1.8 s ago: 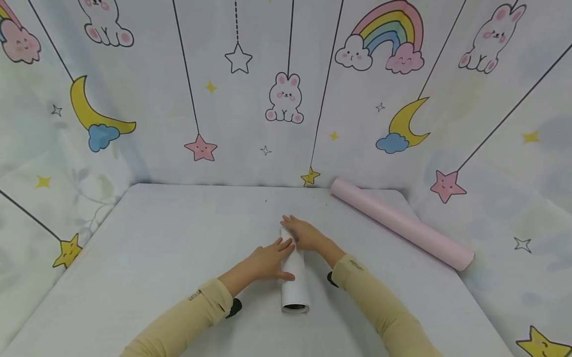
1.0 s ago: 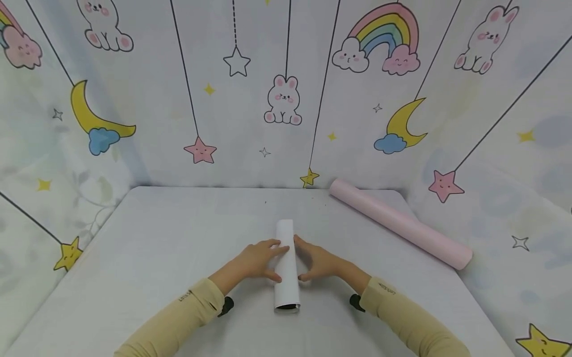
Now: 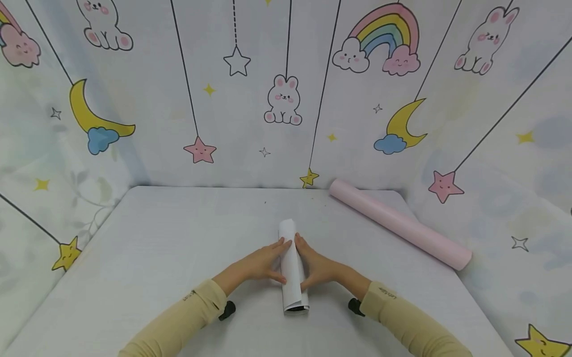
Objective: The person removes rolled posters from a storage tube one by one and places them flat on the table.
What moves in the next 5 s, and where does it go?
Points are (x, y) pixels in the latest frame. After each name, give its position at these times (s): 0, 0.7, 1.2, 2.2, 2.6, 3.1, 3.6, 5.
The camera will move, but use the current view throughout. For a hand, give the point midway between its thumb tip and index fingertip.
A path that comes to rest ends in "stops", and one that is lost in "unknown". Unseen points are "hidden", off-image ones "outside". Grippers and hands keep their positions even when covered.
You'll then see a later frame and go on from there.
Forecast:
white-backed poster with two dark photos: (291, 266) (291, 265) (287, 268) (280, 269) (279, 267) (279, 265) (275, 263) (281, 261)
left hand: (290, 262) (311, 267) (287, 267) unknown
right hand: (297, 262) (293, 267) (288, 272) (277, 275) (273, 269) (282, 265) (282, 264) (323, 259)

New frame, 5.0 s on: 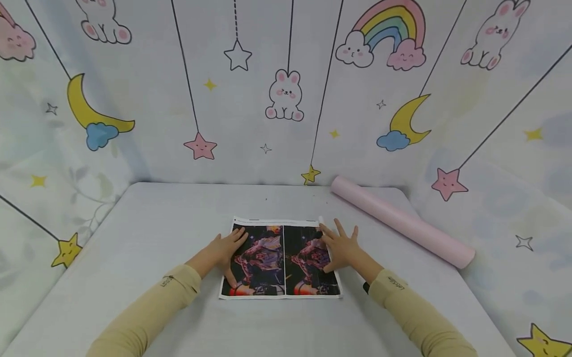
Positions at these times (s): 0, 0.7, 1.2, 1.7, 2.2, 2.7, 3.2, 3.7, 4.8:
white-backed poster with two dark photos: (282, 259) (282, 259) (283, 259) (283, 259) (283, 259) (280, 251) (280, 245) stops
right hand: (324, 257) (331, 257) (333, 256) (333, 255) (333, 256) (329, 259) (313, 272) (298, 290) (301, 227)

